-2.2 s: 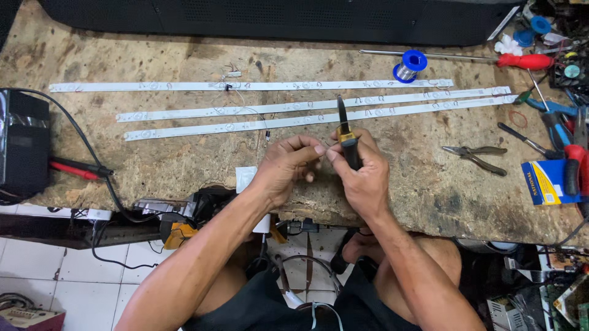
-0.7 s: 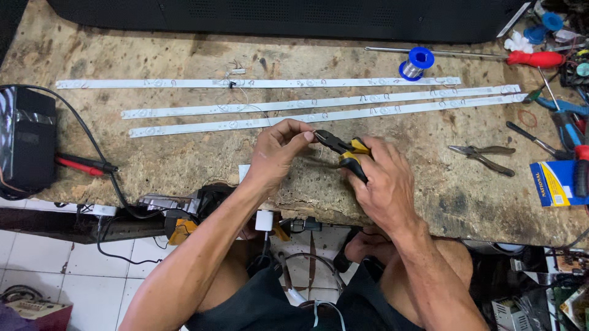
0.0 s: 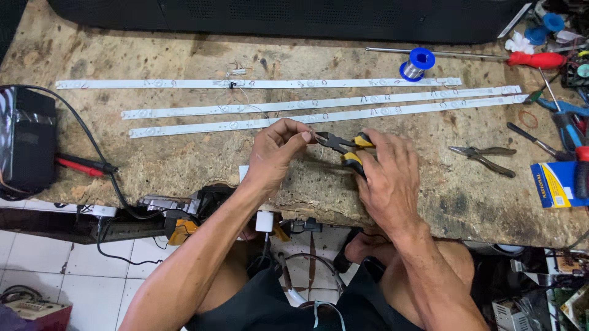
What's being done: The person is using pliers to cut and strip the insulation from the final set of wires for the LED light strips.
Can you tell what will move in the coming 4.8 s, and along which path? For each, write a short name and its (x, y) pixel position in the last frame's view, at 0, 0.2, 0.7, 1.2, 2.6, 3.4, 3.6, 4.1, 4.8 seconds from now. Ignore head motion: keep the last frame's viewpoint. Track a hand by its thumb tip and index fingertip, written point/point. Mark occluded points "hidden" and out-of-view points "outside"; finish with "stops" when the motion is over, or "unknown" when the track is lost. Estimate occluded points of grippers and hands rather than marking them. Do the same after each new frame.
right hand: (350, 162)/(359, 158) (365, 167)/(363, 156) (348, 167)/(358, 170) (346, 168)/(358, 172) (351, 169)/(359, 171) (344, 164)/(356, 168) stops

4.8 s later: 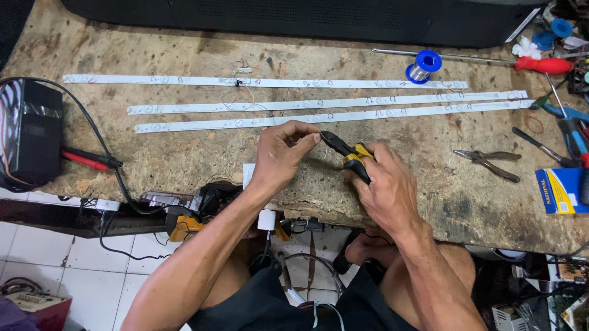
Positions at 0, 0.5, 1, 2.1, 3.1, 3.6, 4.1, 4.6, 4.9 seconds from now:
yellow and black cutting pliers: (351, 154) (354, 156) (354, 156) (350, 162) (353, 161) (352, 156) (368, 152) (369, 156) (376, 157)
short thin wire: (319, 134) (323, 136) (323, 136) (322, 136) (323, 134) (323, 135) (308, 137) (337, 145) (331, 146)
left hand: (319, 135)/(320, 131) (321, 137)/(322, 133) (323, 138)/(322, 134) (319, 140)/(318, 135) (317, 135)/(320, 129) (321, 137)/(319, 130) (303, 139)/(310, 132) (332, 145)/(334, 152) (320, 147)/(321, 150)
right hand: (348, 169)/(362, 172) (354, 175)/(367, 175) (354, 171)/(368, 176) (342, 181)/(355, 192) (342, 179)/(350, 181) (344, 172)/(358, 172) (378, 165)/(377, 164) (383, 175)/(377, 162) (390, 178)/(383, 164)

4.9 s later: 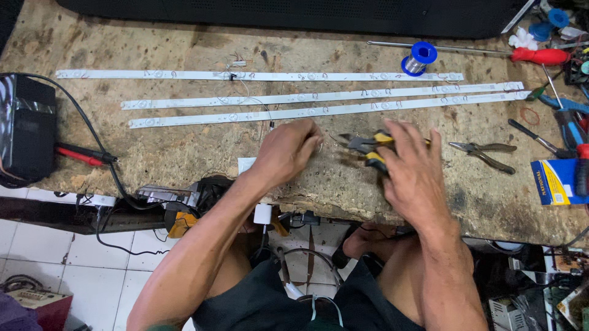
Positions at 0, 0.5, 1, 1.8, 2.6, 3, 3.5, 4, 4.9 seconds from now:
yellow and black cutting pliers: (371, 149) (374, 147) (373, 150) (367, 147) (370, 147) (371, 147) (372, 146) (375, 144) (355, 156)
left hand: (315, 140)/(317, 142) (320, 149)/(316, 149) (318, 153)/(318, 156) (315, 152)/(316, 154) (309, 149)/(312, 150) (313, 152)/(318, 151) (318, 152)/(320, 156) (322, 149)/(320, 147) (322, 142)/(321, 136)
right hand: (385, 169)/(378, 155) (385, 177)/(378, 155) (383, 176)/(378, 155) (369, 170)/(369, 161) (366, 166)/(372, 162) (368, 167)/(372, 162) (368, 165)/(373, 162) (369, 164)/(376, 159) (351, 173)/(366, 173)

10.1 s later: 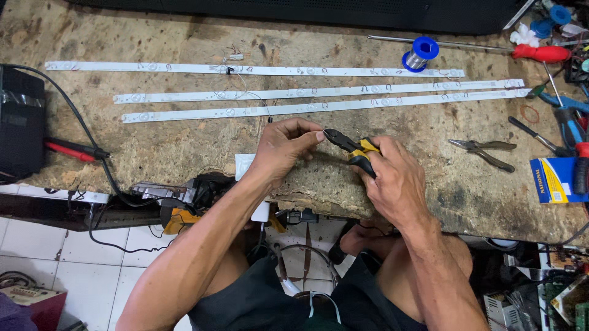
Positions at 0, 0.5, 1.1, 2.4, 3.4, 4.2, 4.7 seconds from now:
yellow and black cutting pliers: (356, 150) (356, 152) (356, 149) (351, 156) (354, 153) (382, 144) (352, 150)
right hand: (356, 165)/(369, 165) (362, 169)/(373, 170) (352, 162)/(368, 164) (341, 180)/(355, 183) (350, 165)/(365, 169) (366, 166)/(369, 169) (344, 165)/(358, 165)

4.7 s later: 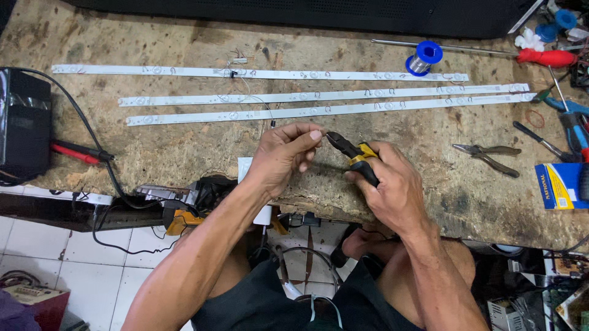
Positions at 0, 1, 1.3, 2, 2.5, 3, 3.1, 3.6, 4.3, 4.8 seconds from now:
yellow and black cutting pliers: (356, 155) (354, 155) (355, 156) (356, 154) (356, 155) (347, 160) (347, 160) (354, 158) (377, 151) (376, 146)
short thin wire: (323, 134) (321, 135) (322, 136) (323, 134) (322, 136) (318, 132) (319, 132) (323, 133) (326, 138) (339, 148)
left hand: (320, 134)/(321, 132) (321, 138)/(318, 130) (322, 137)/(320, 129) (323, 136)/(320, 128) (322, 139)/(320, 133) (319, 137)/(317, 135) (320, 137)/(316, 134) (323, 134)/(321, 132) (325, 136)/(324, 140) (333, 137)/(334, 137)
right hand: (348, 170)/(362, 170) (348, 169)/(363, 170) (354, 169)/(368, 174) (352, 169)/(368, 171) (353, 168)/(368, 174) (338, 183)/(350, 188) (338, 182)/(344, 188) (344, 172)/(355, 173) (363, 150)/(361, 169) (356, 159)/(356, 154)

